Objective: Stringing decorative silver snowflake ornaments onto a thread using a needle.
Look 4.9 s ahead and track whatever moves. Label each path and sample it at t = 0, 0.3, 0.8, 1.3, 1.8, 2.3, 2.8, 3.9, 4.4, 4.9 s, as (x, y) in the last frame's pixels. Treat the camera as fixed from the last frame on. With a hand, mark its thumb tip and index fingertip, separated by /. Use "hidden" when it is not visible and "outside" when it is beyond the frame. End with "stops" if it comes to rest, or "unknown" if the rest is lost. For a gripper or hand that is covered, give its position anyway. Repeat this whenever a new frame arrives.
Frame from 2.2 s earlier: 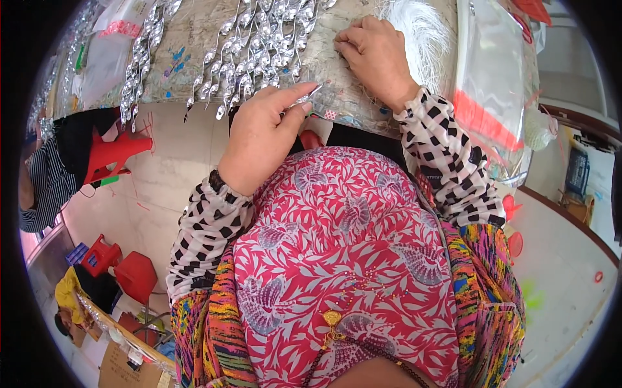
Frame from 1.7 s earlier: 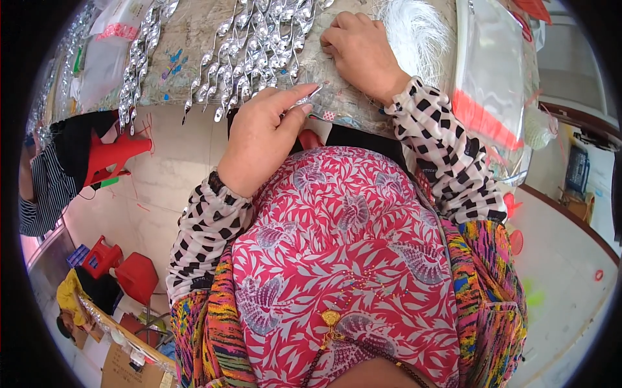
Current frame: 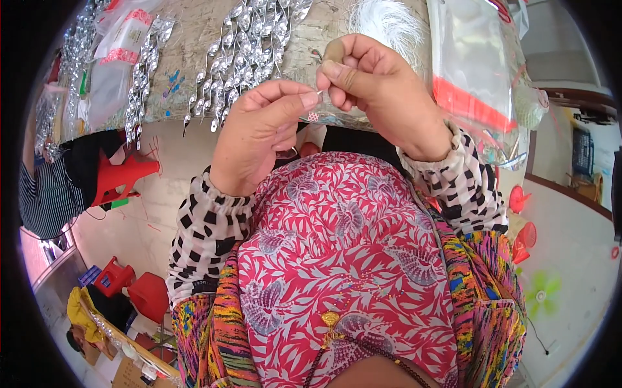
twisted silver ornament: (290, 152) hidden hidden hidden hidden hidden hidden hidden (290, 162) (202, 179)
thin white string: (320, 92) (323, 91) (325, 97) (324, 106) (329, 106) (311, 80) (300, 96) (311, 90) (310, 120) hidden
left hand: (309, 96)/(315, 97) (304, 98)/(309, 97) (309, 102)/(313, 102) (312, 107)/(314, 109) (312, 107)/(312, 109) (298, 98)/(302, 94) (294, 101)/(299, 100) (296, 109)/(298, 110) (302, 134)/(305, 137) (211, 121)/(224, 110)
right hand: (331, 64)/(328, 67) (364, 64)/(349, 46) (348, 108)/(337, 89) (340, 111)/(337, 104) (349, 111)/(341, 110) (363, 76)/(344, 73) (325, 122)/(312, 106) (322, 84)/(323, 60) outside (319, 48)/(316, 32)

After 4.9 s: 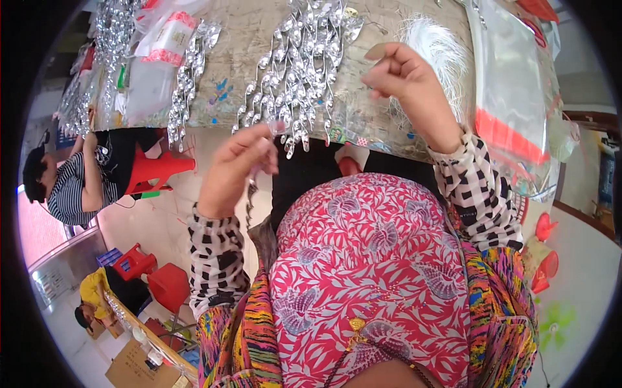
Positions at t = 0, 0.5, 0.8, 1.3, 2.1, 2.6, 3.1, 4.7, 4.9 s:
twisted silver ornament: (251, 194) hidden hidden hidden (225, 76) stops
twisted silver ornament: hidden hidden hidden hidden (303, 140) (336, 128) (332, 122) (328, 158) (330, 159)
thin white string: hidden hidden hidden hidden hidden (388, 64) (388, 73) (373, 125) (359, 105)
left hand: (262, 137)/(275, 127) (203, 30)/(198, 27) (240, 22)/(233, 18) (284, 10)/(277, 19) (343, 86)/(340, 88) (379, 72)/(373, 68) (372, 77)/(363, 78) (368, 122)/(363, 126) (367, 126)/(362, 128)
right hand: (371, 76)/(368, 58) (359, 130)/(355, 119) (359, 129)/(356, 118) (357, 129)/(353, 117) (387, 68)/(385, 64) (394, 65)/(398, 60) (406, 69)/(410, 68) (382, 129)/(372, 93) (381, 133)/(368, 97)

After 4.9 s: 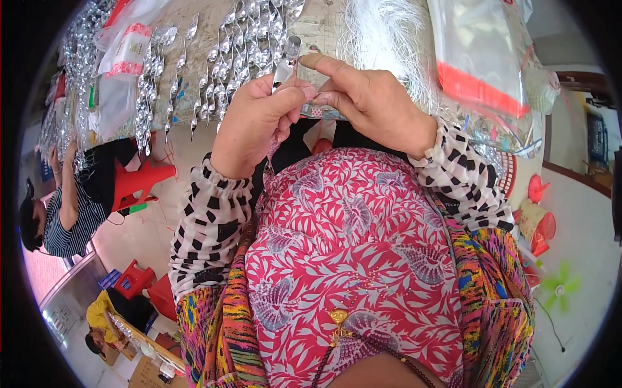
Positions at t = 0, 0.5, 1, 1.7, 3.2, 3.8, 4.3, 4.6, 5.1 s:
twisted silver ornament: (276, 131) (289, 86) (288, 130) (289, 129) (314, 100) (301, 84) (288, 90) (282, 94) (283, 99)
thin white string: (299, 73) (321, 71) (318, 62) (314, 65) (323, 78) (320, 59) (353, 57) (349, 61) (349, 63)
left hand: (309, 91)/(306, 94) (310, 93)/(315, 96) (296, 83)/(321, 88) (304, 88)/(316, 84) (313, 103)/(321, 80) (296, 95)/(302, 75) (288, 102)/(290, 83) (283, 108)/(284, 89) (283, 112)/(285, 92)
right hand: (328, 97)/(308, 63) (340, 72)/(334, 66) (340, 70)/(338, 64) (337, 79)/(339, 75) (332, 82)/(334, 50) (335, 48)/(339, 43) (352, 56)/(351, 51) (347, 60)/(347, 56) (349, 76)/(348, 71)

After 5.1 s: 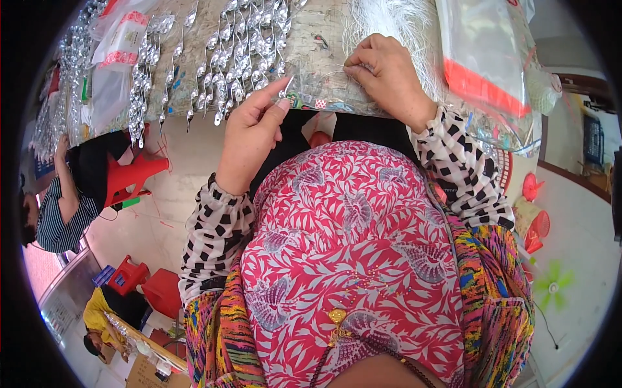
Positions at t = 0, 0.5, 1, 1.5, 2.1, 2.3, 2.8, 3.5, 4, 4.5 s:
twisted silver ornament: (287, 89) (291, 91) (290, 97) (295, 181) (264, 138) (309, 122) hidden hidden hidden hidden
thin white string: (356, 55) (356, 57) (356, 60) (336, 106) (333, 46) (352, 65) (351, 89) (345, 96) (344, 99) (346, 103)
left hand: (286, 103)/(288, 82) (290, 106)/(293, 86) (288, 112)/(292, 91) (325, 162)/(344, 147) (284, 99)/(297, 85) (309, 122)/(318, 108) (327, 91)/(357, 99) (330, 97)/(337, 96) stops
right hand: (355, 68)/(354, 63) (351, 70)/(352, 67) (361, 51)/(362, 53) (353, 81)/(357, 83) (399, 33)/(403, 33) (381, 50)/(385, 47) (373, 77)/(375, 72) (366, 94)/(350, 72) (366, 103)/(362, 93) (361, 113)/(355, 111)

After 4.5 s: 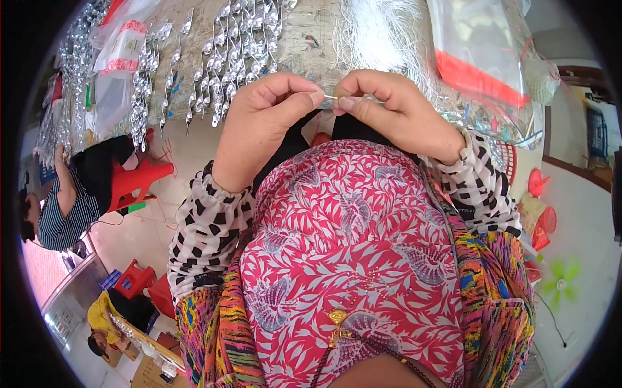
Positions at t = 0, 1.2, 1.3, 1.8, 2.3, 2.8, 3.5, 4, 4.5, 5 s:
thin white string: (330, 97) (307, 85) (305, 86) (301, 93) (305, 115) (310, 133) (314, 122) (313, 130) (311, 131) (304, 138)
left hand: (315, 95)/(320, 95) (299, 101)/(305, 94) (299, 102)/(304, 94) (299, 103)/(304, 98) (298, 109)/(301, 109) (305, 119)/(307, 122) (307, 123)/(311, 125) (306, 127)/(310, 127) (303, 127)/(307, 127) (299, 124)/(300, 124)
right hand: (346, 106)/(341, 105) (333, 116)/(318, 101) (332, 117)/(317, 101) (326, 131)/(312, 112) (326, 125)/(315, 107) (321, 129)/(310, 114) (326, 122)/(321, 110) (324, 125)/(321, 116) (321, 127)/(319, 116) (316, 133)/(305, 121)

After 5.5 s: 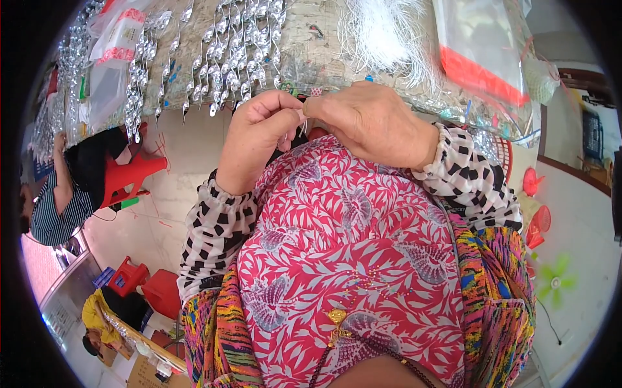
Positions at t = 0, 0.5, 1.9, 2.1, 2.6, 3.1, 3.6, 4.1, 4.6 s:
thin white string: (304, 125) (305, 122) (310, 118) (313, 116) (312, 116) (311, 118) (312, 118) (315, 128) hidden
left hand: (299, 113)/(304, 114) (298, 112)/(304, 112) (305, 119)/(309, 121) (304, 118)/(308, 121) (304, 119)/(306, 119) (303, 118)/(305, 120) (300, 117)/(304, 119) (307, 127)/(310, 127) (313, 133)/(320, 132)

